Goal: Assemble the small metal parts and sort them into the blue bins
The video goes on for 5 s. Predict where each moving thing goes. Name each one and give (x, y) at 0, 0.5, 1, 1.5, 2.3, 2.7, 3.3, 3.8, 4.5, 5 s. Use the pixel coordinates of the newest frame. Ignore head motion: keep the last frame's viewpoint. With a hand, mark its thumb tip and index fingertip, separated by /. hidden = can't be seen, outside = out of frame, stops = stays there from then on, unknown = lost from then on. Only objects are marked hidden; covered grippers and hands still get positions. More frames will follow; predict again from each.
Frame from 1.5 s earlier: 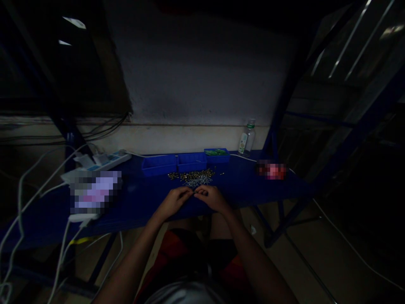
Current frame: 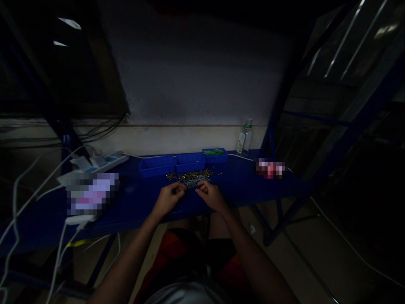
small brass fitting: (220, 173) (220, 173) (220, 175) (215, 174) (186, 195) (188, 193) (186, 194) stops
left hand: (182, 190)/(185, 190) (170, 175)/(169, 173) (181, 194)/(184, 193) (181, 194)/(184, 193) (184, 195)/(186, 198) (183, 193)/(185, 194) (184, 195)/(187, 197) stops
right hand: (196, 192)/(196, 187) (198, 190)/(196, 189) (221, 178)/(219, 172) (216, 177)/(212, 177) (188, 198)/(187, 195) stops

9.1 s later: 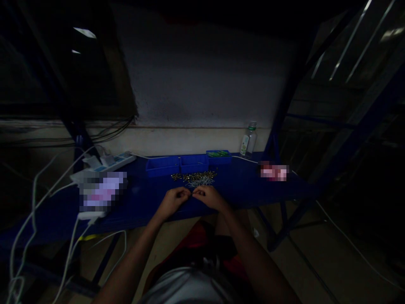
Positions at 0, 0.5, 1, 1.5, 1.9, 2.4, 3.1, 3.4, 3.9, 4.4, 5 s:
small silver metal pin: hidden hidden hidden hidden hidden hidden hidden hidden (203, 184) (193, 194) (192, 192)
left hand: (188, 196)/(191, 196) (189, 195)/(190, 196) (190, 194)/(191, 196) (170, 163)/(168, 163) (172, 164)/(167, 165) (187, 195)/(189, 195) (187, 194)/(189, 196) (187, 194)/(189, 195) (187, 194)/(189, 195) (192, 198)/(194, 198) (188, 193)/(190, 195)
right hand: (194, 196)/(194, 195) (194, 195)/(193, 192) (195, 195)/(193, 190) (201, 188)/(201, 186) (202, 188)/(201, 186) (204, 187)/(202, 187) (205, 187)/(203, 186) (206, 187)/(202, 186) (205, 186)/(200, 185) (196, 195)/(193, 194) (195, 194)/(194, 193)

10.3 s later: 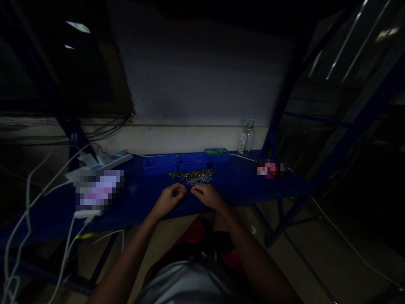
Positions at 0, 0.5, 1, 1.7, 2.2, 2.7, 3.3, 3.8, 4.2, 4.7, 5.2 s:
small silver metal pin: (191, 190) (190, 194) (191, 191) (190, 192) (190, 191) (191, 193) (191, 191) (191, 191) (191, 190) (199, 175) hidden
right hand: (193, 191)/(191, 193) (192, 193)/(191, 194) (193, 192)/(192, 193) (192, 193)/(192, 195) (194, 190)/(193, 192) (193, 194)/(192, 195) (195, 191)/(193, 192) (194, 192)/(192, 193) (194, 192)/(192, 193) (200, 174)/(200, 177) (204, 156)/(203, 158)

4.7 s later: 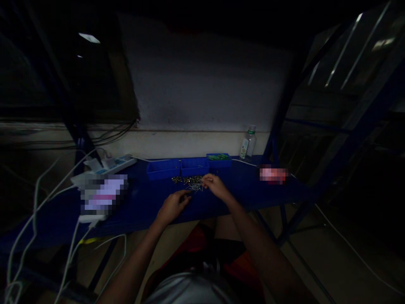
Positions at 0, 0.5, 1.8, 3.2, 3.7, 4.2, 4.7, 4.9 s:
right hand: (204, 179)/(203, 181) (207, 160)/(206, 162) (227, 173)/(225, 170) (197, 198)/(197, 197) (200, 195)/(199, 195) (195, 200)/(194, 200) (194, 205)/(194, 201) (195, 201)/(194, 201)

